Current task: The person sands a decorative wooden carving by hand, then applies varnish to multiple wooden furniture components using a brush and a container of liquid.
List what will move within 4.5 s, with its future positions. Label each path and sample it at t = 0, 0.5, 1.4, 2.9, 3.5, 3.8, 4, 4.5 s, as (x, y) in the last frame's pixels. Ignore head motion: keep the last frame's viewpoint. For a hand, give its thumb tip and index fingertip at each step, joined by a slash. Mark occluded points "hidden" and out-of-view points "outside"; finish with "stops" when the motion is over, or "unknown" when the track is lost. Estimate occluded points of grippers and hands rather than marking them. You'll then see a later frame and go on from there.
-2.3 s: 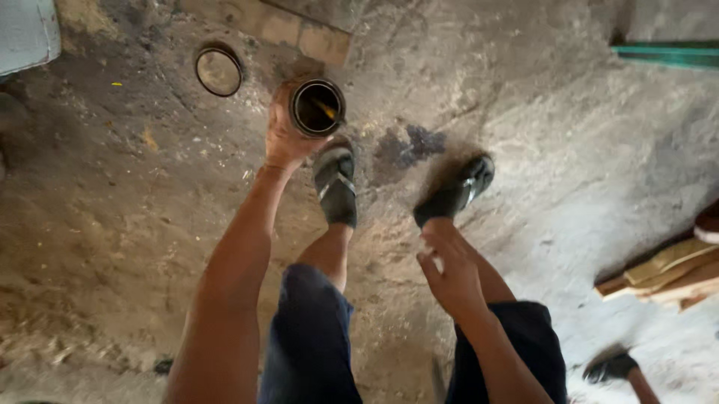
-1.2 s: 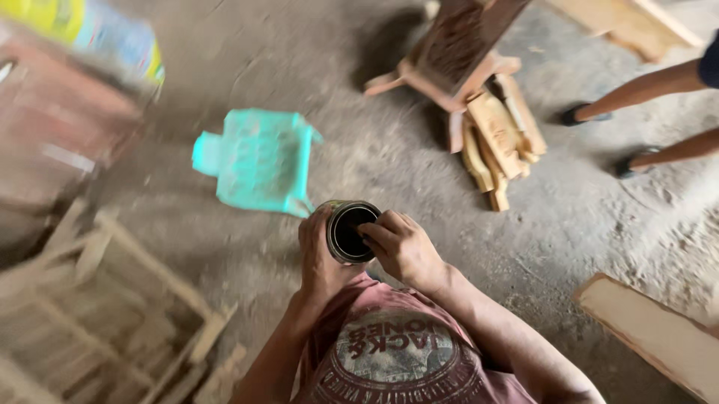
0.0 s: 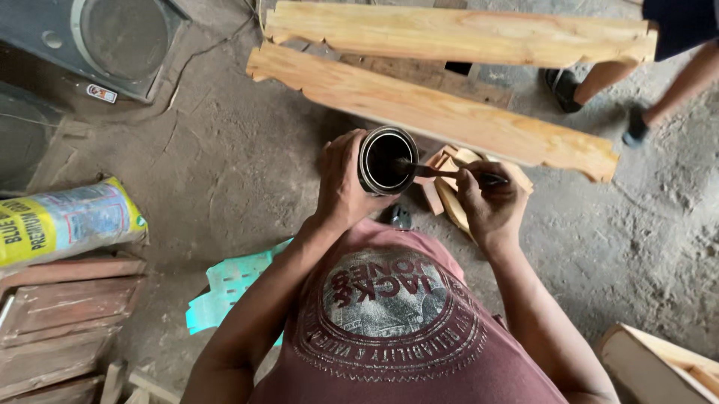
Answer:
open varnish can with yellow label: (388, 160) (379, 122) (302, 105) (262, 121) (252, 128) (252, 129) (268, 126) (351, 125)
paintbrush with yellow handle: (440, 172) (449, 149) (423, 145) (400, 140) (358, 125) (359, 121) (400, 135) (475, 171)
left hand: (395, 192)/(362, 133) (387, 155)/(357, 88) (324, 140)/(272, 80) (286, 150)/(236, 102) (278, 154)/(221, 108) (279, 156)/(223, 110) (291, 155)/(241, 105) (363, 162)/(331, 96)
right hand: (461, 176)/(464, 171) (470, 150)/(471, 148) (438, 148)/(438, 147) (407, 146)/(409, 143) (366, 129)/(368, 124) (368, 127)/(371, 123) (405, 143)/(409, 139) (483, 179)/(488, 177)

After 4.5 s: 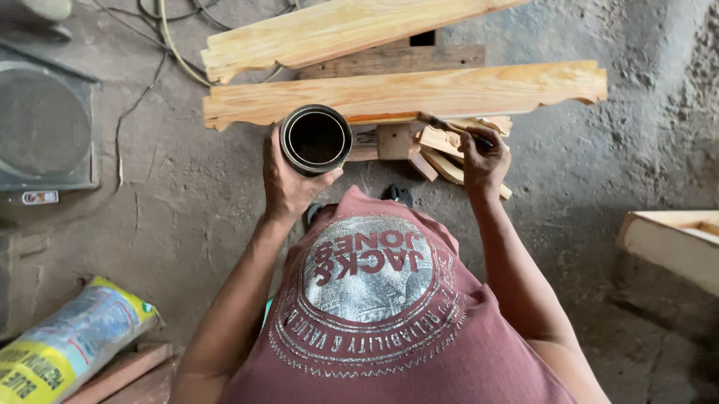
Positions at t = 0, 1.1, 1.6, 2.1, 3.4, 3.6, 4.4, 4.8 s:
open varnish can with yellow label: (316, 139) (346, 128) (351, 127) (354, 127) (361, 125) (361, 124) (361, 123) (367, 125)
paintbrush with yellow handle: (454, 129) (466, 135) (473, 135) (472, 137) (474, 135) (482, 138) (503, 139) (511, 139)
left hand: (343, 170)/(284, 118) (369, 162)/(322, 103) (372, 161)/(328, 100) (373, 162)/(332, 100) (379, 162)/(341, 95) (379, 161)/(339, 94) (380, 160)/(342, 94) (385, 163)/(348, 94)
right hand: (464, 134)/(468, 131) (469, 141)/(471, 137) (480, 140)/(484, 135) (473, 147)/(479, 137) (476, 144)/(482, 136) (475, 149)/(481, 140) (499, 149)/(503, 140) (512, 145)/(514, 138)

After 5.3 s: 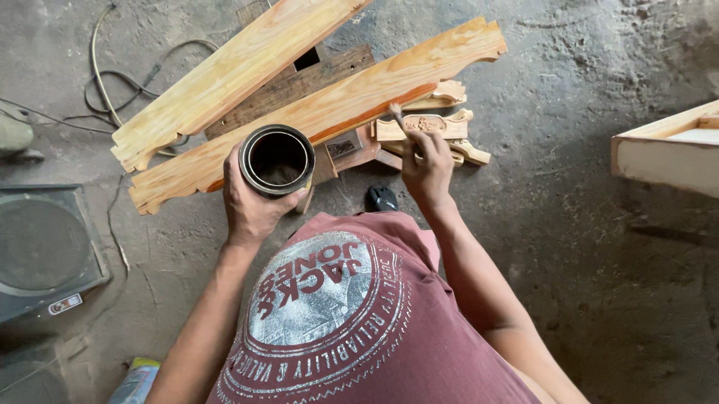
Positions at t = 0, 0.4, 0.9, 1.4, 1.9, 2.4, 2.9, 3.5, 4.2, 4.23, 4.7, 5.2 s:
open varnish can with yellow label: (276, 162) (277, 161) (276, 164) (278, 168) (272, 171) (228, 189) (206, 230) (224, 256) (232, 283) (235, 286) (341, 235) (443, 198)
paintbrush with yellow handle: (407, 132) (434, 119) (462, 104) (364, 141) (267, 140) (229, 193) (204, 237) (222, 260) (230, 289) (233, 292) (342, 237) (446, 202)
long wooden plank with scalloped ends: (321, 113) (321, 113) (321, 113) (321, 113) (321, 113) (321, 113) (307, 117) (302, 105) (276, 64) (278, 63) hidden hidden
left hand: (307, 189)/(245, 139) (309, 190)/(247, 142) (310, 194)/(248, 144) (309, 191)/(245, 152) (307, 192)/(238, 165) (266, 197)/(190, 189) (250, 231)/(171, 242) (263, 249)/(190, 273) (273, 280)/(199, 297) (274, 284)/(200, 299) (378, 246)/(308, 233) (466, 213)/(414, 189)
right hand: (416, 136)/(418, 128) (442, 127)/(445, 121) (475, 109)/(474, 103) (366, 152)/(364, 142) (304, 173)/(286, 152) (397, 131)/(371, 45) (463, 62)/(433, 18) (451, 26)/outside (438, 5)/outside (436, 4)/outside (459, 151)/(458, 136) (488, 183)/(488, 175)

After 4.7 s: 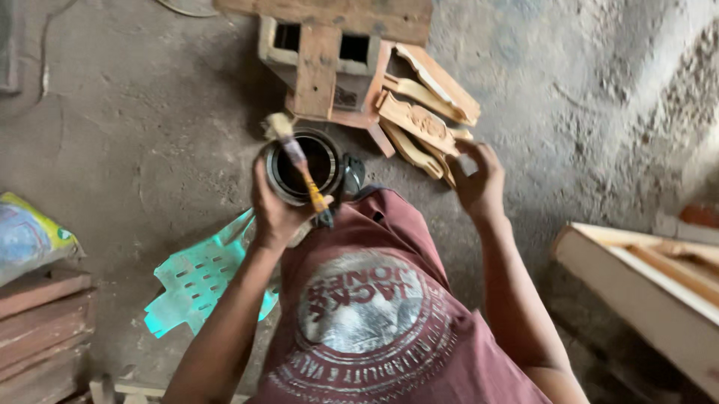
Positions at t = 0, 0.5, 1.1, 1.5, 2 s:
open varnish can with yellow label: (302, 167) (408, 193) (409, 162) (396, 173) (383, 206)
paintbrush with yellow handle: (302, 169) (408, 197) (408, 167) (394, 177) (380, 212)
short carved wooden panels: (421, 123) (421, 123) (402, 149) (433, 151) (458, 152)
left hand: (332, 198)/(270, 145) (418, 218)/(389, 169) (425, 178)/(388, 155) (413, 188)/(375, 168) (406, 222)/(353, 198)
right hand: (449, 156)/(457, 141) (450, 203)/(453, 196) (422, 159)/(430, 140) (442, 159)/(446, 155) (494, 160)/(495, 152)

